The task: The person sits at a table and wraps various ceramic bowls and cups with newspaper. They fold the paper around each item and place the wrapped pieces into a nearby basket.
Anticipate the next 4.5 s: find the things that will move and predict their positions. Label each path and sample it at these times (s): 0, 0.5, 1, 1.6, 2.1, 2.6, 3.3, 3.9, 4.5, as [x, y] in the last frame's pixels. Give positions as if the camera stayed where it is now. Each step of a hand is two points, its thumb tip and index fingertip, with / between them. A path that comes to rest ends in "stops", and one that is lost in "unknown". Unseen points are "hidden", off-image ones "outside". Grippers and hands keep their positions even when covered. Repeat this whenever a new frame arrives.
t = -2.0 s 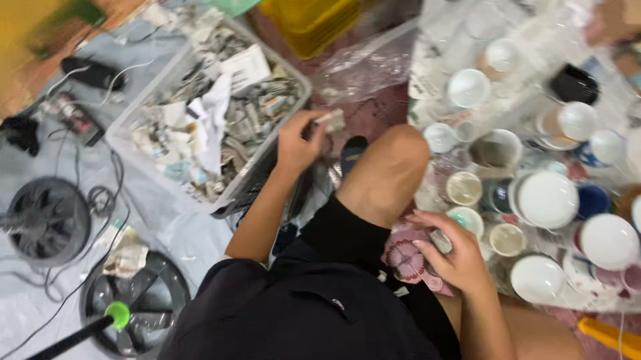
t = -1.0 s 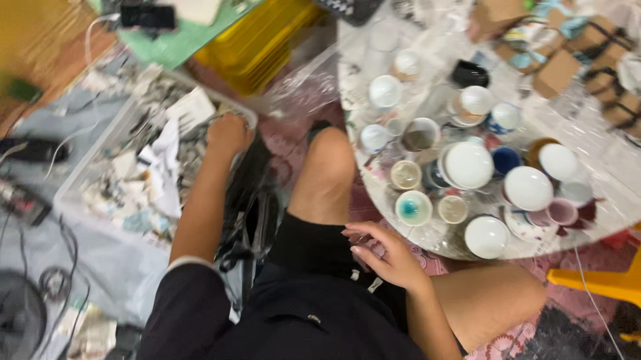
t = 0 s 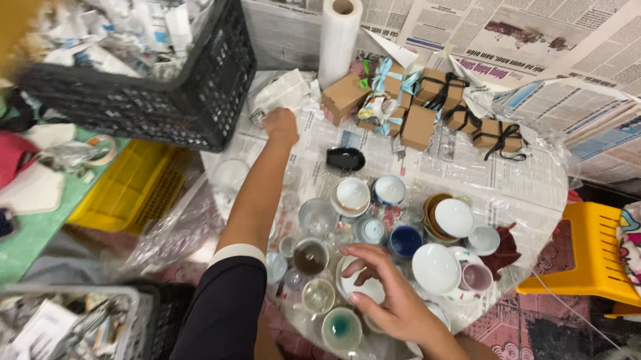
pink ceramic bowl: hidden hidden hidden hidden [350, 340] outside [315, 334] [313, 103] [300, 122]
newspaper wrapping sheet: [281, 96] [281, 95] [286, 59] [359, 216] [344, 355] outside outside [375, 298] [372, 295]
left hand: [291, 129]/[282, 113] [282, 115]/[279, 91] [272, 74]/[260, 60] [309, 218]/[314, 208] [300, 340]/[319, 335] outside [277, 318]/[288, 302] [298, 105]/[283, 102] [288, 120]/[269, 116]
right hand: [353, 296]/[350, 251] [348, 257]/[346, 209] [358, 267]/[356, 217] [397, 340]/[409, 275] [398, 350]/[381, 328] [390, 357]/[376, 333] outside/[433, 334] [451, 321]/[430, 298] [455, 319]/[438, 303]

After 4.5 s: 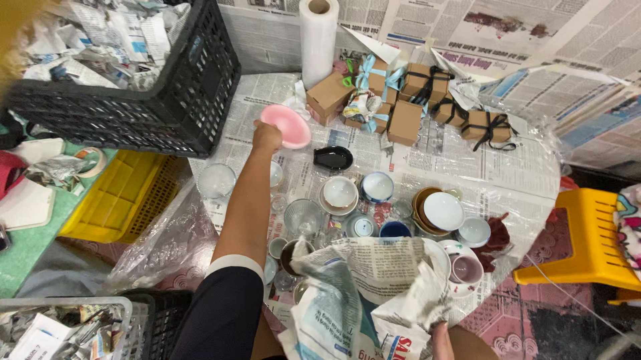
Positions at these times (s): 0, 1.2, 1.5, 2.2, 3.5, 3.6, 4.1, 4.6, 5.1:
pink ceramic bowl: [285, 126] [297, 209] [297, 209] [297, 209] hidden hidden hidden hidden hidden
newspaper wrapping sheet: [369, 295] outside outside outside outside outside outside outside outside
left hand: [274, 124]/[254, 122] outside/[373, 349] outside/[358, 340] outside/[381, 326] outside/[388, 357] outside/[373, 348] outside outside outside
right hand: [454, 314]/[437, 298] [421, 347]/[393, 322] outside outside outside outside outside outside outside

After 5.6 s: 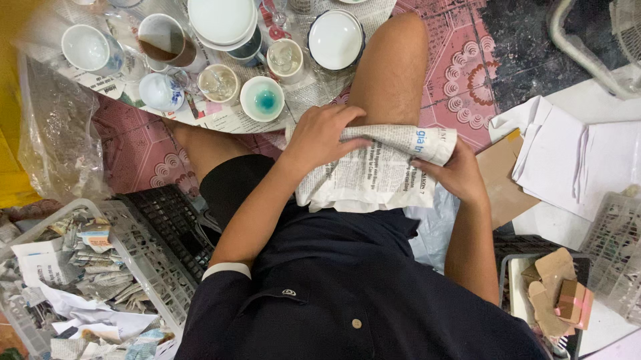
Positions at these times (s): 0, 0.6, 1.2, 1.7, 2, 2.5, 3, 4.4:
newspaper wrapping sheet: [376, 168] [376, 168] [382, 166] [377, 169] [369, 164] [375, 163] [382, 165] [251, 132]
left hand: [368, 147]/[361, 117] [372, 129]/[368, 94] [369, 151]/[386, 112] [373, 152]/[387, 110] [374, 145]/[365, 97] [345, 148]/[340, 118] [383, 149]/[383, 101] [219, 160]/[214, 152]
right hand: [415, 164]/[425, 137] [429, 149]/[423, 147] [428, 145]/[432, 133] [396, 156]/[404, 110] [389, 173]/[415, 125] [406, 177]/[403, 158] [409, 170]/[416, 150] [302, 135]/[296, 122]

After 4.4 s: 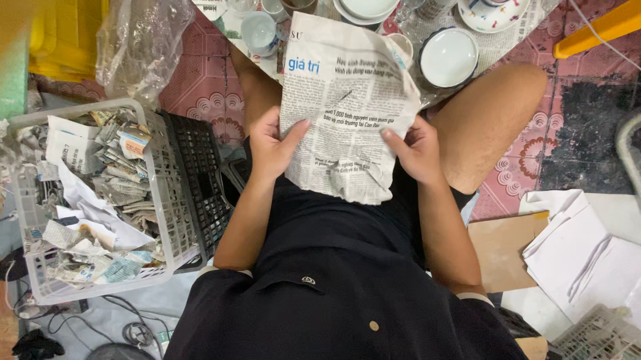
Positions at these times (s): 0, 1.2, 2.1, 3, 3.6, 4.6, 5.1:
newspaper wrapping sheet: [346, 110] [349, 155] [341, 131] [370, 123] [355, 155] [352, 155] [364, 136]
left hand: [307, 123]/[305, 114] [298, 141]/[302, 146] [295, 116]/[296, 109] [342, 133]/[339, 107] [335, 146]/[335, 141] [351, 148]/[348, 136] [352, 142]/[352, 126]
right hand: [387, 133]/[387, 119] [413, 137]/[416, 93] [370, 150]/[372, 131] [387, 132]/[389, 121] [379, 138]/[377, 130] [369, 139]/[377, 128] [372, 137]/[374, 118]

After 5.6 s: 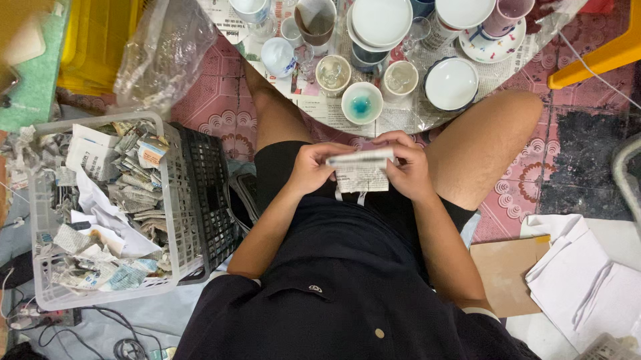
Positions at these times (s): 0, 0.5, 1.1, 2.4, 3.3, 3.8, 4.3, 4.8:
newspaper wrapping sheet: [362, 168] [356, 166] [355, 170] [349, 162] [256, 220] [257, 220] [257, 214] [258, 204]
folded newspaper scrap: hidden hidden hidden hidden hidden hidden [209, 217] [202, 205]
left hand: [342, 163]/[349, 153] [329, 159]/[342, 165] [345, 154]/[346, 145] [330, 178]/[332, 151] [208, 179]/[206, 172] [207, 218]/[211, 213] [214, 219]/[214, 213] [204, 205]/[200, 205]
right hand: [377, 160]/[373, 154] [375, 165]/[369, 164] [361, 171]/[363, 165] [357, 169]/[357, 144] [264, 209]/[258, 204] [263, 209]/[255, 205] [263, 205]/[256, 200] [263, 194]/[256, 189]

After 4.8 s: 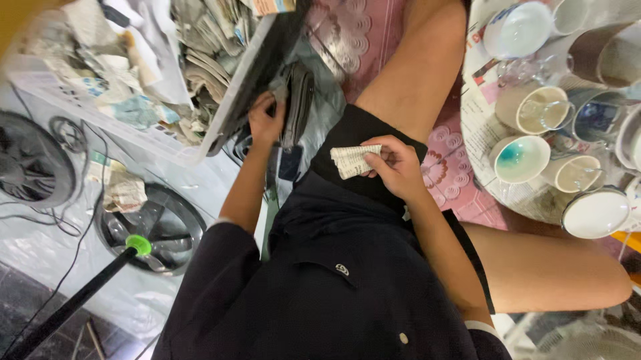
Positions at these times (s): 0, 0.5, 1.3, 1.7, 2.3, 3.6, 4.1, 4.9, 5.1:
newspaper wrapping sheet: [355, 160] [451, 206] [474, 205] [431, 176] outside hidden hidden hidden hidden
folded newspaper scrap: [277, 96] [449, 172] [479, 198] [426, 168] outside hidden hidden hidden hidden
left hand: [281, 98]/[276, 94] [440, 178]/[434, 154] [477, 208]/[492, 196] [413, 171]/[430, 155] [271, 7]/outside [427, 38]/[447, 14] outside outside outside
right hand: [368, 156]/[364, 145] [468, 206]/[479, 195] [486, 210]/[494, 204] [443, 198]/[458, 176] [354, 210]/[349, 179] [389, 216]/[388, 192] [561, 214]/[569, 196] outside outside

